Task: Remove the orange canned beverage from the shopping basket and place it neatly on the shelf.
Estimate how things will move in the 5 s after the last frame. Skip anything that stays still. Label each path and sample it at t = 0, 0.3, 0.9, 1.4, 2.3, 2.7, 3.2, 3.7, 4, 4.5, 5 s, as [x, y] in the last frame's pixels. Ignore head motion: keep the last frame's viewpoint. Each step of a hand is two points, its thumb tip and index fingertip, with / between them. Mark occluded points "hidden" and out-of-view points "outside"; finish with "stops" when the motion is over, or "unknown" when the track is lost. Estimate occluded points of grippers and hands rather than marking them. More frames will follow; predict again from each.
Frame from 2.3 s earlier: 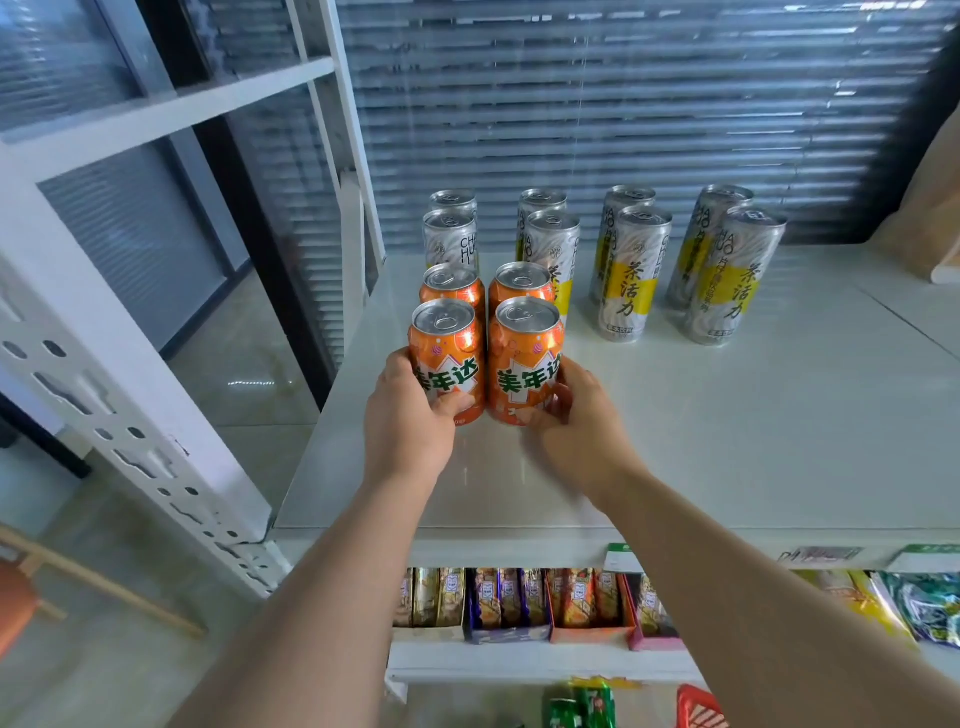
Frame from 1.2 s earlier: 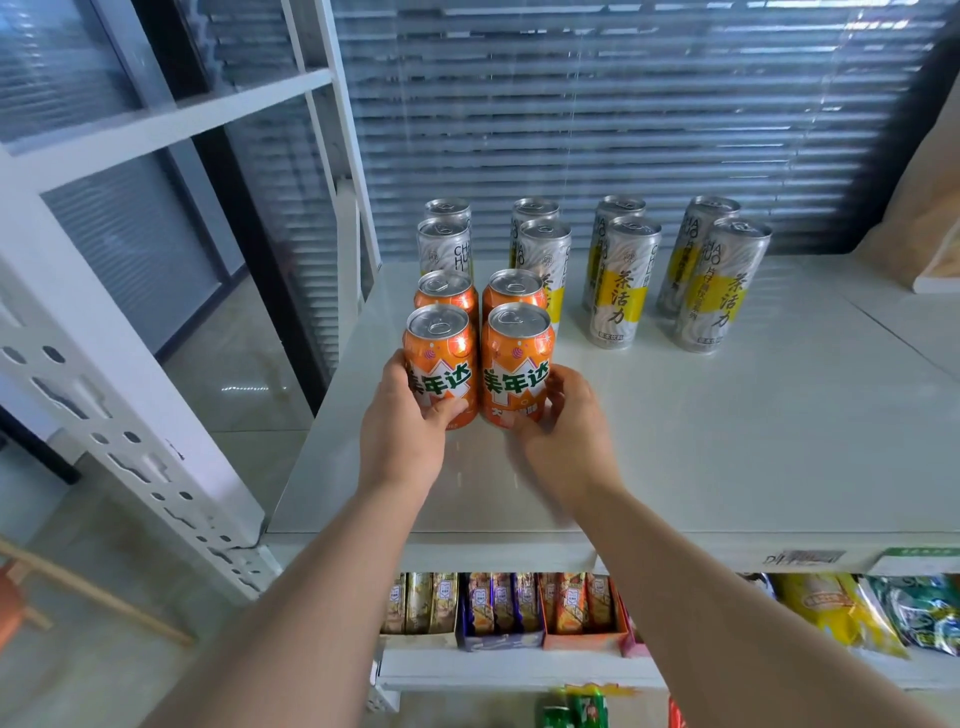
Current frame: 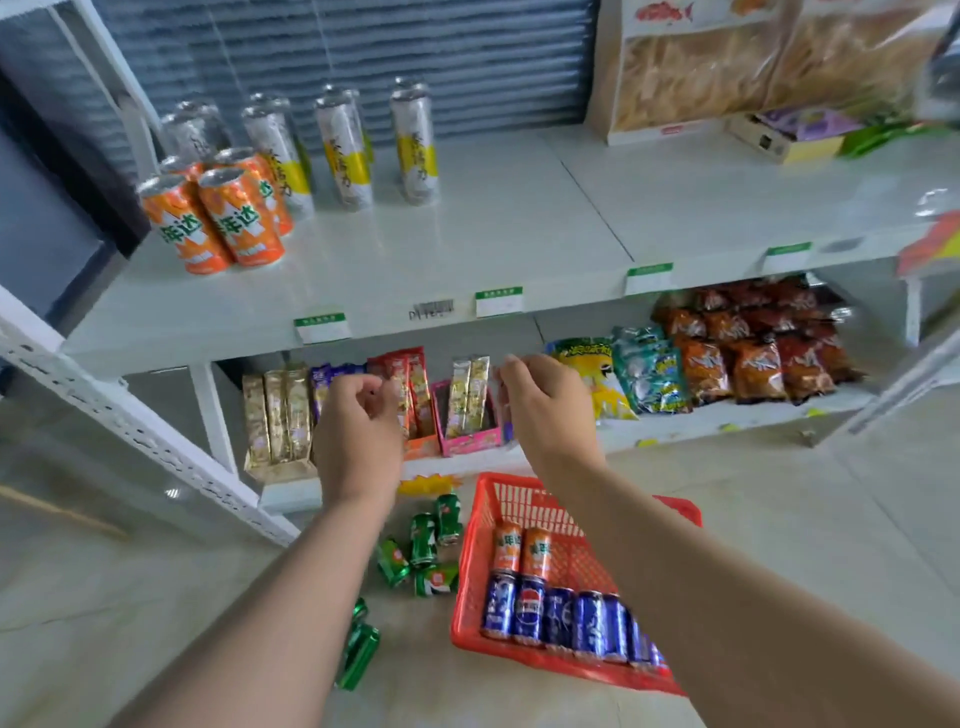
orange Mirinda can: [507, 548] [507, 548] [507, 548] [514, 542] [528, 535] [510, 506] [442, 447] [246, 317] [161, 270] [161, 255] [168, 249]
orange Mirinda can: [537, 554] [537, 554] [537, 554] [544, 551] [572, 536] [590, 497] [543, 405] [367, 292] [254, 244] [237, 237] [221, 236]
left hand: [391, 369]/[382, 378] [539, 462]/[527, 470] [553, 525]/[538, 527] [524, 540]/[508, 543] [544, 534]/[526, 538] [532, 499]/[512, 513] [471, 441]/[441, 448] [278, 311]/[253, 318] [196, 272]/[152, 267] [192, 273]/[153, 248] [200, 266]/[164, 247]
right hand: [510, 357]/[508, 399] [654, 460]/[638, 488] [617, 530]/[613, 550] [542, 553]/[549, 556] [560, 541]/[569, 548] [572, 506]/[584, 511] [522, 417]/[540, 422] [357, 311]/[375, 307] [258, 263]/[284, 257] [253, 259]/[278, 248] [248, 269]/[271, 232]

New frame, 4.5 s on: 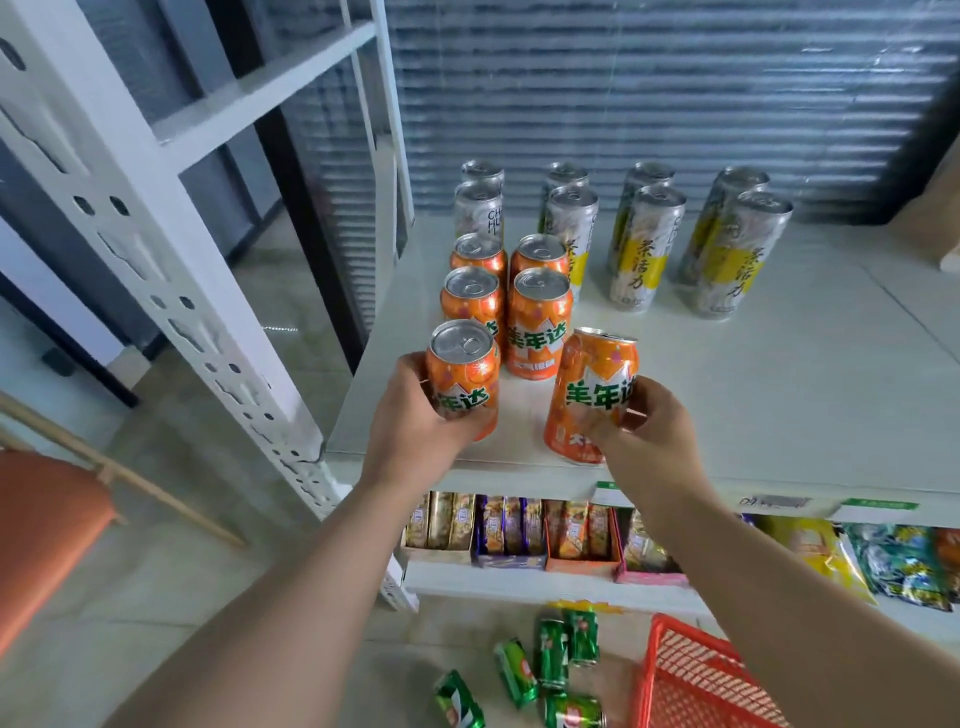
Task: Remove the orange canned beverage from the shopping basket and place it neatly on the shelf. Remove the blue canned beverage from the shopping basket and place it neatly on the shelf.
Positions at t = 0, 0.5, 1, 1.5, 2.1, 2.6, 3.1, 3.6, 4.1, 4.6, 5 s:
orange Mirinda can: [591, 395] [592, 403] [552, 384] [542, 369] stops
left hand: [500, 410]/[448, 362] [501, 396]/[454, 357] [499, 397]/[455, 356] [499, 397]/[455, 353] [499, 398]/[455, 352] [481, 391]/[421, 349] [682, 432]/[655, 430] [957, 668]/[947, 684] outside outside outside
right hand: [571, 403]/[593, 386] [571, 421]/[609, 378] [525, 422]/[567, 366] [516, 408]/[560, 358] [510, 408]/[562, 356] [523, 403]/[600, 355] [829, 430]/[796, 450] outside outside outside outside

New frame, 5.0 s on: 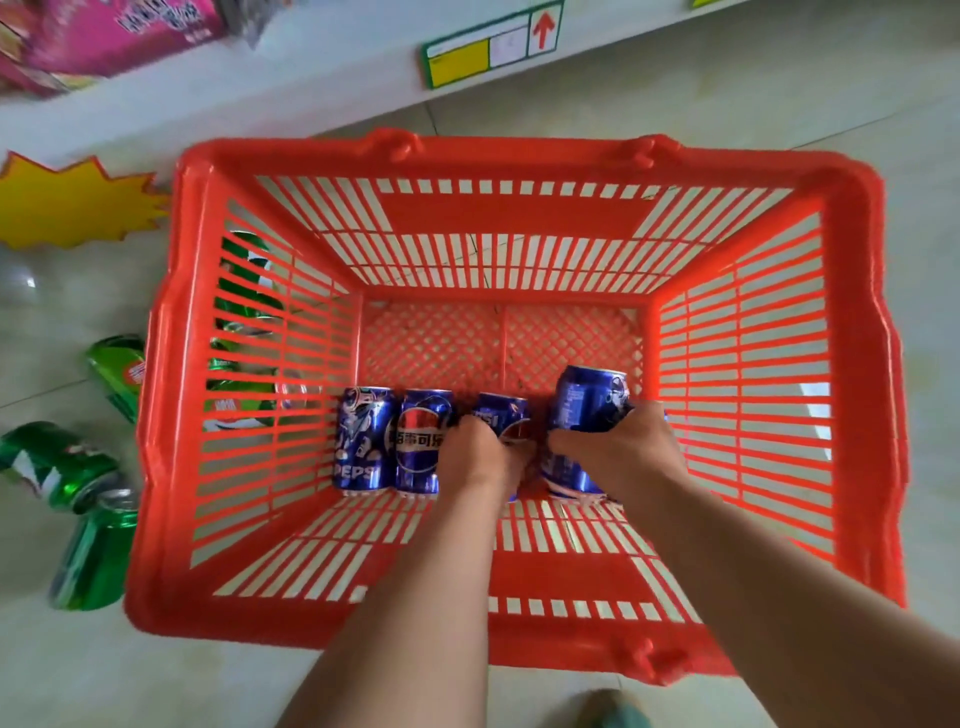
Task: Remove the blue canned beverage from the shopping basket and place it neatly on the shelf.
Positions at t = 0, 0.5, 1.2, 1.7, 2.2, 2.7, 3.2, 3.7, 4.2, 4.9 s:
blue Pepsi can: [585, 431] [631, 426] hidden hidden hidden hidden hidden hidden hidden hidden
left hand: [526, 438]/[485, 436] [524, 454]/[467, 424] unknown
right hand: [546, 437]/[590, 428] [595, 440]/[626, 424] unknown

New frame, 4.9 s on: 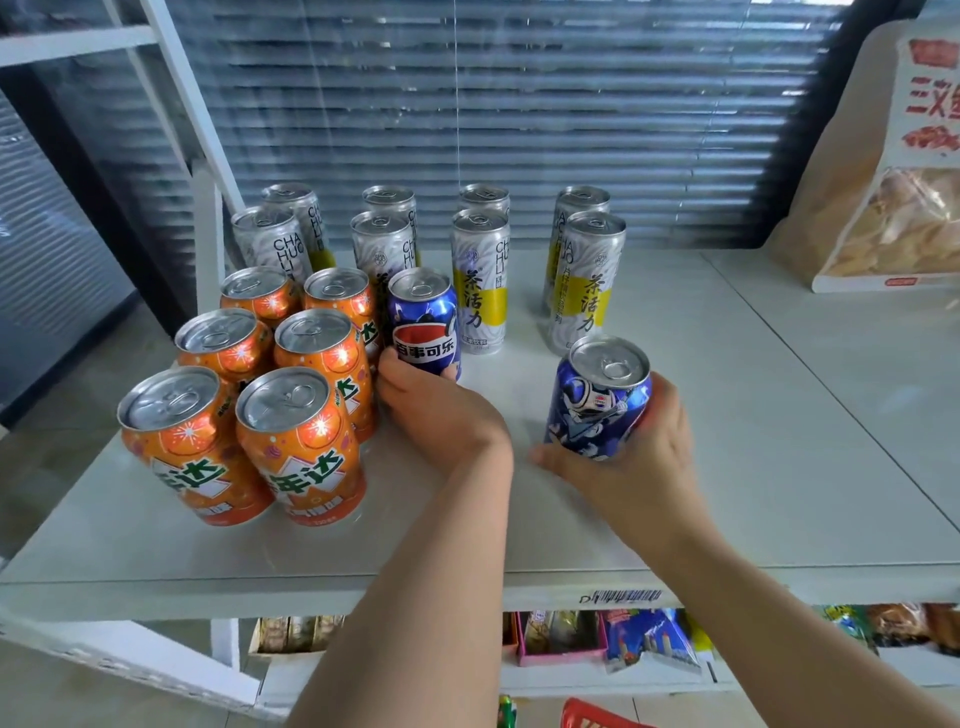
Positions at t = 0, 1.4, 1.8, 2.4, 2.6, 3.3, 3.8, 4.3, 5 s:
blue Pepsi can: [597, 402] [504, 329] [504, 329] [493, 332] stops
left hand: [444, 373]/[388, 351] [430, 371]/[394, 346] [438, 376]/[385, 341] [400, 352]/[391, 352] [448, 378]/[427, 376] outside outside outside outside
right hand: [529, 462]/[613, 372] [467, 370]/[524, 314] [469, 366]/[526, 307] [496, 358]/[536, 331] [569, 362]/[568, 360] outside outside outside outside

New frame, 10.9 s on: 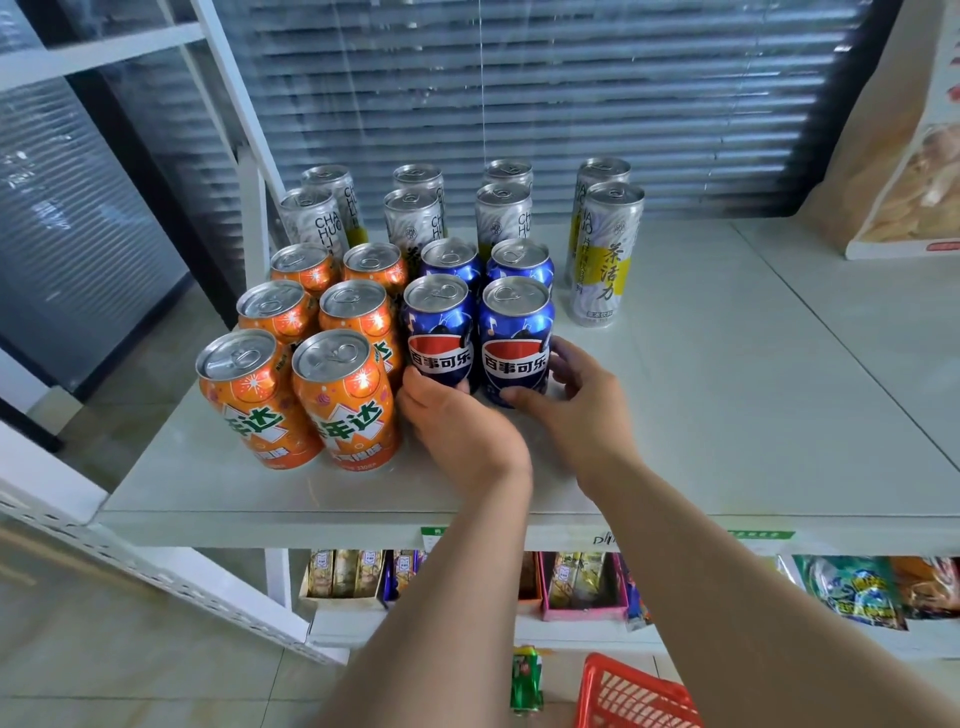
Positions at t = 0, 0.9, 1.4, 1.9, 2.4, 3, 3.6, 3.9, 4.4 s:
blue Pepsi can: hidden outside outside outside outside outside outside outside [687, 566]
blue Pepsi can: hidden outside outside outside outside outside outside outside [929, 607]
left hand: [456, 384]/[402, 365] [574, 498]/[538, 476] outside outside outside outside outside outside [713, 548]/[589, 500]
right hand: [496, 396]/[531, 336] [820, 515]/[807, 533] outside outside outside outside outside outside [894, 635]/[874, 554]

